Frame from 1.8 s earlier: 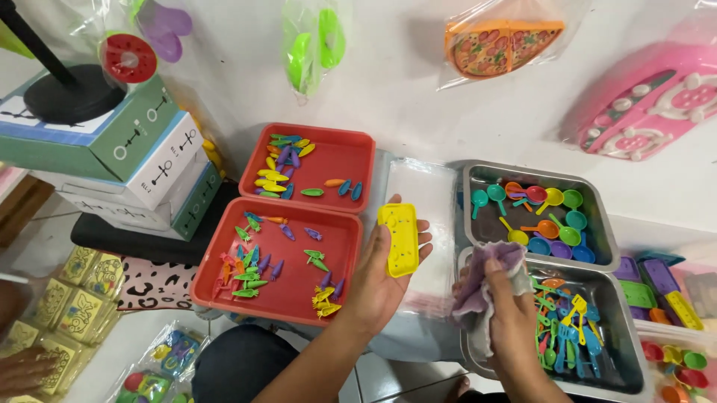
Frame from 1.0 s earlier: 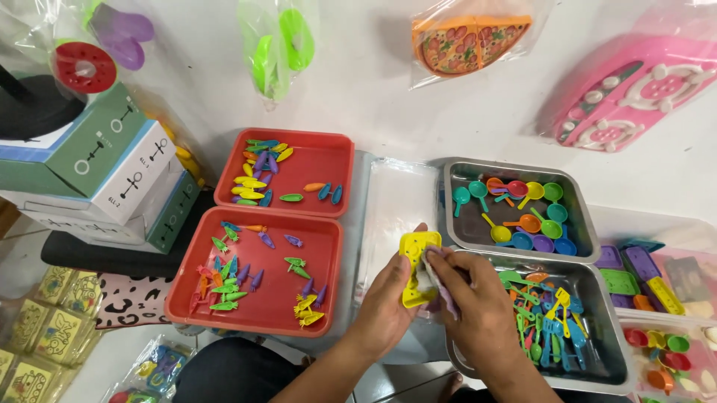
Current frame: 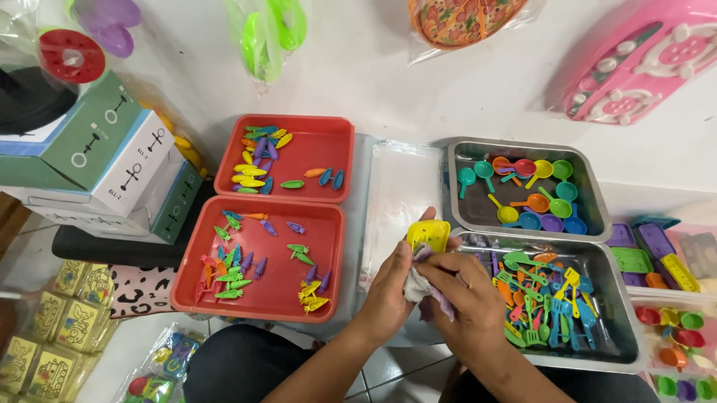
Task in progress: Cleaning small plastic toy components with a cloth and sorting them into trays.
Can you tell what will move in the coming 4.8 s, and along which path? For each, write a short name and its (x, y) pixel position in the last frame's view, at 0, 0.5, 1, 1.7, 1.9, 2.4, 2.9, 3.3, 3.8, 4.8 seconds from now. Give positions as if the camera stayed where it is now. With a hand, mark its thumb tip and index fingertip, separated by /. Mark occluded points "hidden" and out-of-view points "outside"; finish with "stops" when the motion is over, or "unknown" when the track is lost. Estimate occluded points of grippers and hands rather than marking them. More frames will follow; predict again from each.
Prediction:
yellow toy stove: (426, 246) (418, 258) (423, 247) (427, 261) (420, 263) (409, 254) (410, 247) (407, 246) (417, 253) (395, 239)
purple and white cloth: (426, 283) (442, 261) (451, 292) (458, 262) (449, 260) (453, 270) (419, 290) (438, 296) (441, 270) (463, 260)
left hand: (401, 243)/(435, 211) (400, 244)/(426, 214) (410, 249)/(431, 214) (418, 251)/(438, 223) (411, 248)/(440, 228) (391, 241)/(415, 213) (386, 236)/(418, 207) (392, 244)/(416, 204) (403, 246)/(427, 210) (380, 231)/(397, 196)
right hand: (424, 297)/(417, 269) (443, 283)/(443, 248) (445, 269)/(434, 262) (458, 273)/(446, 238) (445, 268)/(441, 244) (451, 282)/(439, 250) (414, 294)/(406, 270) (432, 288)/(415, 266) (441, 276)/(430, 249) (456, 273)/(447, 244)

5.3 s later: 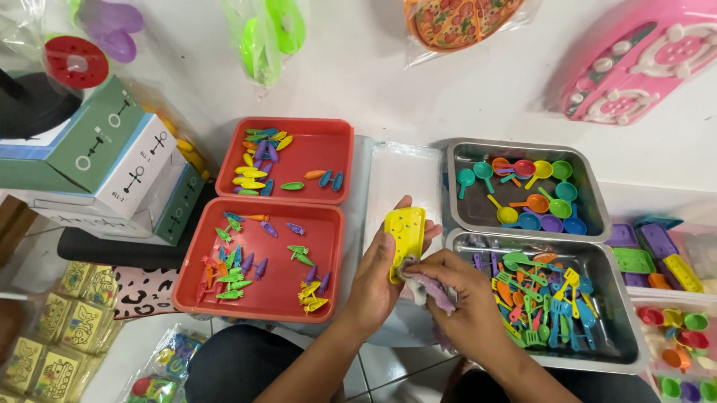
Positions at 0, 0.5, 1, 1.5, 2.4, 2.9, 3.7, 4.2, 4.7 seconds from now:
yellow toy stove: (404, 242) (403, 241) (414, 238) (413, 240) (410, 247) (416, 249) (421, 256) (417, 242) (418, 247)
purple and white cloth: (428, 288) (426, 290) (429, 295) (418, 304) (429, 291) (419, 298) (451, 281) (422, 285) (436, 273)
left hand: (387, 235)/(409, 200) (383, 235)/(408, 201) (399, 241)/(417, 205) (394, 236)/(417, 204) (386, 232)/(418, 210) (390, 237)/(426, 217) (407, 242)/(433, 216) (388, 229)/(428, 217) (396, 234)/(432, 245)
right hand: (431, 302)/(403, 273) (421, 300)/(405, 271) (420, 295)/(411, 269) (412, 306)/(406, 277) (422, 293)/(416, 269) (409, 305)/(404, 286) (453, 279)/(452, 251) (414, 284)/(410, 272) (433, 274)/(428, 257)

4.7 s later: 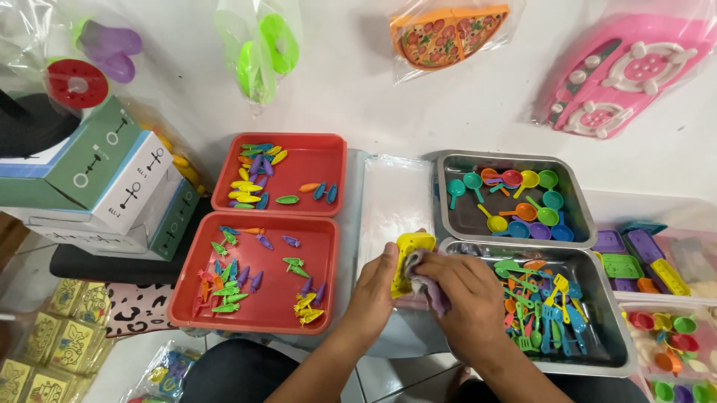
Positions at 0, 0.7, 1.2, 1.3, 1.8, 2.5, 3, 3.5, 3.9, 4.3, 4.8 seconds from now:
yellow toy stove: (409, 259) (411, 266) (399, 259) (403, 269) (416, 306) (408, 265) (396, 260) (396, 262) (392, 253) (406, 268) (387, 246)
purple and white cloth: (427, 283) (439, 276) (462, 279) (481, 257) (434, 280) (444, 262) (431, 274) (439, 265) (402, 301) (459, 255) (406, 282)
left hand: (388, 246)/(423, 256) (397, 257)/(423, 256) (379, 243)/(411, 252) (382, 243)/(410, 260) (413, 270)/(421, 310) (406, 255)/(405, 247) (384, 250)/(379, 231) (365, 243)/(401, 217) (359, 241)/(394, 213) (378, 246)/(413, 222) (365, 239)/(387, 212)
right hand: (424, 285)/(418, 268) (434, 280)/(431, 262) (462, 275)/(457, 247) (481, 261)/(474, 231) (438, 299)/(418, 252) (425, 280)/(426, 242) (431, 296)/(430, 257) (451, 274)/(448, 236) (415, 311)/(397, 281) (463, 280)/(447, 250) (408, 322)/(385, 279)

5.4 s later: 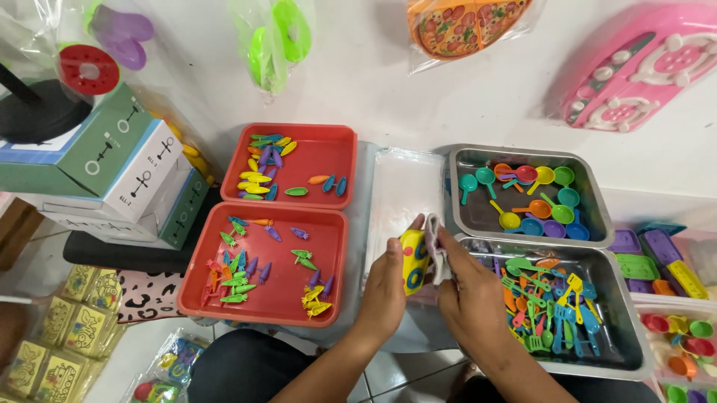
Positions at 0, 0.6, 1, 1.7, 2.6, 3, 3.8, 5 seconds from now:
yellow toy stove: (413, 262) (373, 240) (380, 235) (393, 225) (411, 222) (408, 201) (419, 195) (419, 195)
purple and white cloth: (436, 251) (395, 271) (417, 256) (417, 253) (509, 230) (526, 223) (470, 252) (455, 273)
left hand: (394, 243)/(425, 219) (318, 239)/(372, 212) (368, 251)/(412, 220) (359, 231)/(403, 207) (434, 239)/(428, 213) (428, 209)/(413, 180) (469, 232)/(462, 240) (460, 283)/(455, 268)
right hand: (453, 286)/(441, 232) (399, 324)/(378, 294) (424, 312)/(396, 250) (406, 311)/(398, 246) (528, 221)/(525, 211) (541, 217)/(540, 206) (490, 236)/(484, 227) (468, 247)/(468, 244)

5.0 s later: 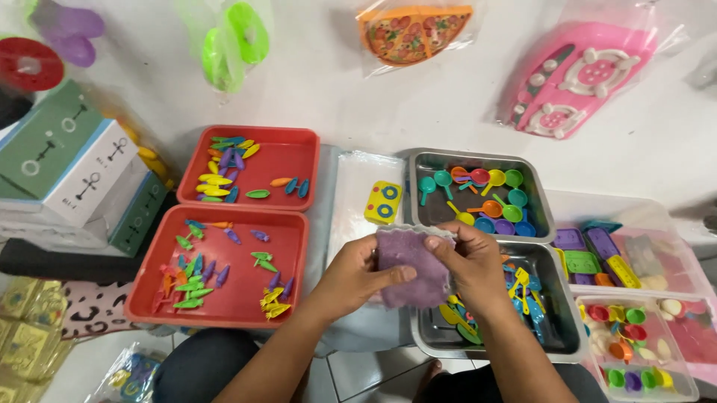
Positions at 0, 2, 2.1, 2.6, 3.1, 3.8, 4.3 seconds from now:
purple and white cloth: (412, 266) (353, 218) (355, 207) (377, 229) (372, 231) (417, 235) (395, 241)
small green toy cup: (615, 378) (640, 329) (667, 309) (388, 227) (372, 224) (417, 205) (400, 223)
left hand: (416, 275)/(412, 261) (356, 206)/(355, 188) (351, 212)/(350, 193) (376, 237)/(384, 237) (365, 230)/(382, 230) (400, 252)/(409, 230) (388, 238)/(402, 249)
right hand: (425, 242)/(425, 240) (629, 341)/(640, 345) (643, 326)/(652, 335) (406, 252)/(411, 252) (391, 251)/(398, 216) (441, 233)/(424, 225) (408, 248)/(412, 213)

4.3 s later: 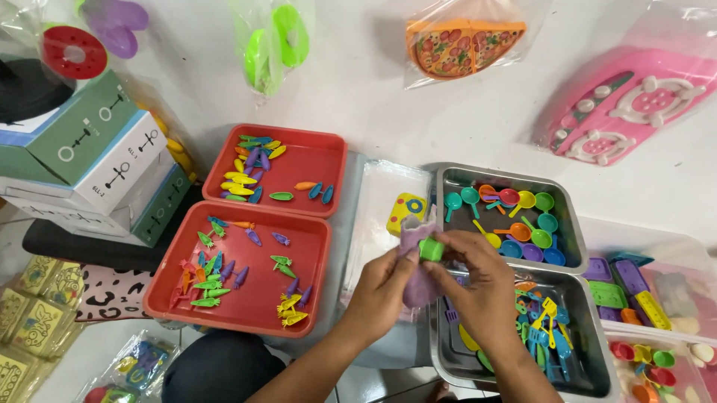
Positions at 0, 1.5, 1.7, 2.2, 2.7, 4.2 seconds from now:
purple and white cloth: (418, 262) (415, 274) (403, 274) (412, 274) (414, 271) (407, 258)
small green toy cup: (431, 250) (436, 259) (424, 271) (436, 263) (436, 260) (431, 254)
left hand: (411, 259)/(425, 270) (412, 263)/(420, 255) (404, 254)/(417, 264) (411, 265)/(419, 249) (413, 262)/(419, 250) (400, 256)/(405, 237)
right hand: (430, 270)/(437, 235) (422, 278)/(456, 251) (414, 288)/(446, 262) (427, 281)/(451, 252) (422, 280)/(434, 251) (433, 274)/(432, 251)

